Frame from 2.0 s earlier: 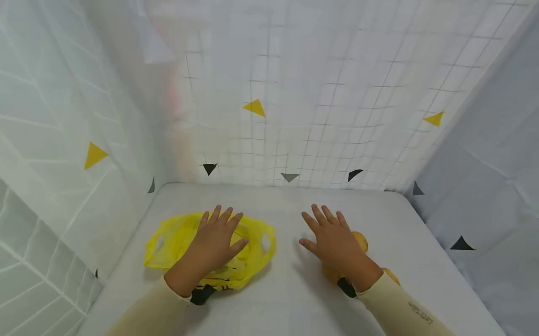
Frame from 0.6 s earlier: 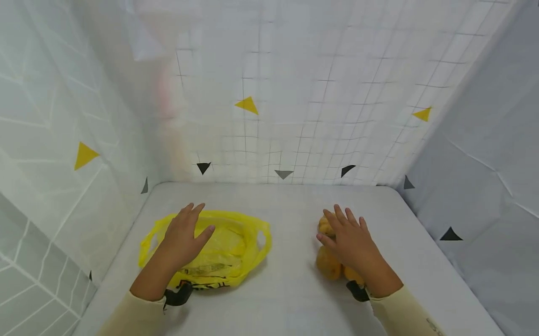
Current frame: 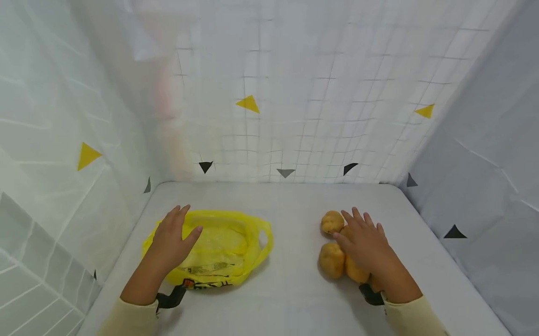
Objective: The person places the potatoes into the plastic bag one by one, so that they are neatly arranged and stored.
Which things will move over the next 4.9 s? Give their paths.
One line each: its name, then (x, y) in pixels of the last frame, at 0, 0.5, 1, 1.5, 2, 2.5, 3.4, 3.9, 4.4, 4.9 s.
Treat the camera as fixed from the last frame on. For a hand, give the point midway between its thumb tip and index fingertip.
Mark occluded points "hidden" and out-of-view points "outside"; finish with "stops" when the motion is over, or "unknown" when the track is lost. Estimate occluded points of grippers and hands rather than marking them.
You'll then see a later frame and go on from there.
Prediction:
small brownish potato: (379, 277) (379, 277) (379, 277) (379, 277) (379, 277) (375, 274) (375, 273) (375, 273) (376, 265) (367, 253)
left hand: (200, 216) (180, 214) (164, 217) (164, 220) (159, 227) (161, 231) stops
right hand: (343, 223) (357, 229) (371, 237) (374, 246) (372, 257) (381, 257) (380, 263) (381, 263) (385, 252) (378, 239)

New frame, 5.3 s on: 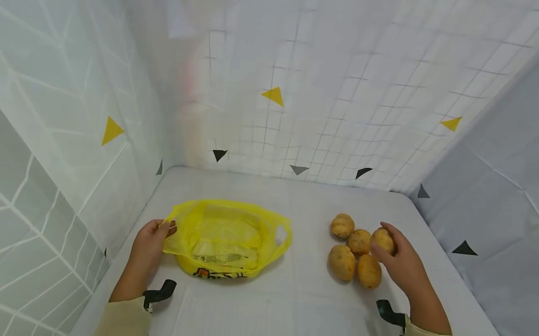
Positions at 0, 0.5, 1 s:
small brownish potato: (382, 243) (343, 212) (312, 195)
right hand: (382, 230) (344, 201) (311, 187)

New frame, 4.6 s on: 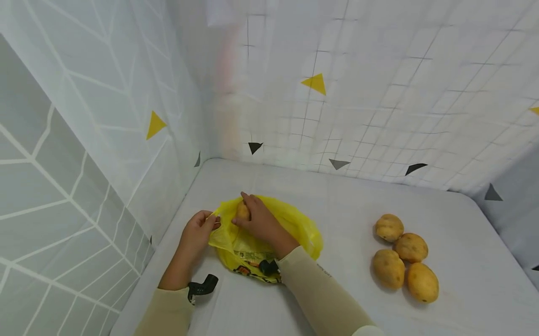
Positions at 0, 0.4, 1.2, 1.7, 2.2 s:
right hand: (242, 206) (244, 204) (246, 205) (253, 200) (263, 196)

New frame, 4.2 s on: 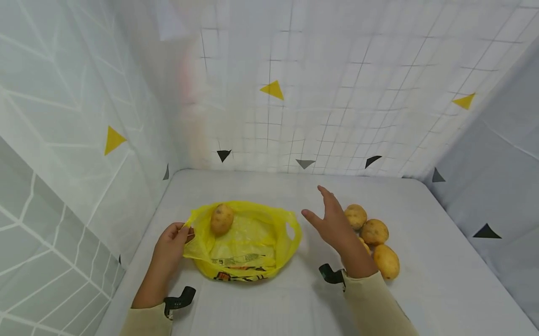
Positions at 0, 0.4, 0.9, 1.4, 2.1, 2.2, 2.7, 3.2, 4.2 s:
smooth golden oval potato: (386, 262) (386, 262) (386, 262) (386, 262) (386, 262) (386, 262) (396, 266) (400, 268) (406, 270)
right hand: (316, 197) (330, 203) (349, 208) (367, 221) (386, 233) (387, 235) (394, 244) (395, 251) (408, 266)

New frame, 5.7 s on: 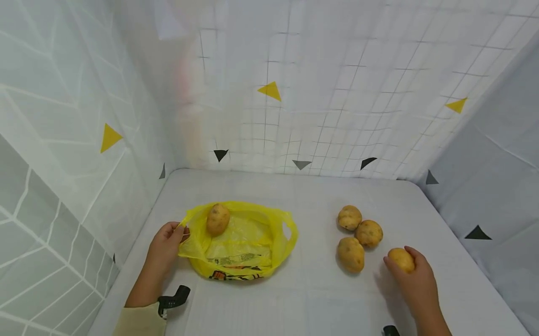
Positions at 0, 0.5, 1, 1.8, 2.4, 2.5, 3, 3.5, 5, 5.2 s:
smooth golden oval potato: (402, 261) (391, 254) (380, 247) (361, 237) (354, 232) (351, 231) (339, 227) (332, 222) (305, 217) (302, 216)
right hand: (405, 250) (392, 242) (381, 237) (360, 227) (352, 221) (350, 221) (338, 218) (331, 214) (304, 212) (300, 211)

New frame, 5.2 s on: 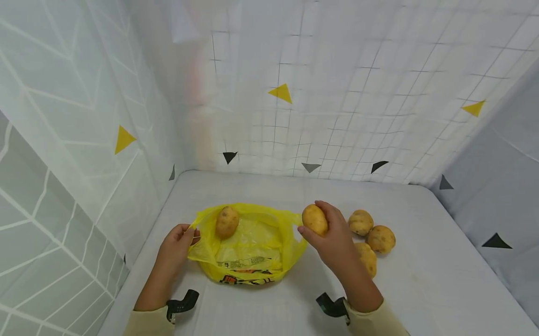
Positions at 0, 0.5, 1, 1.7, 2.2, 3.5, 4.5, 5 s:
smooth golden oval potato: (315, 219) (305, 219) (288, 224) (275, 229) (260, 232) (239, 244) (233, 249) (228, 249)
right hand: (312, 214) (303, 214) (286, 221) (271, 225) (256, 228) (236, 240) (231, 245) (225, 246)

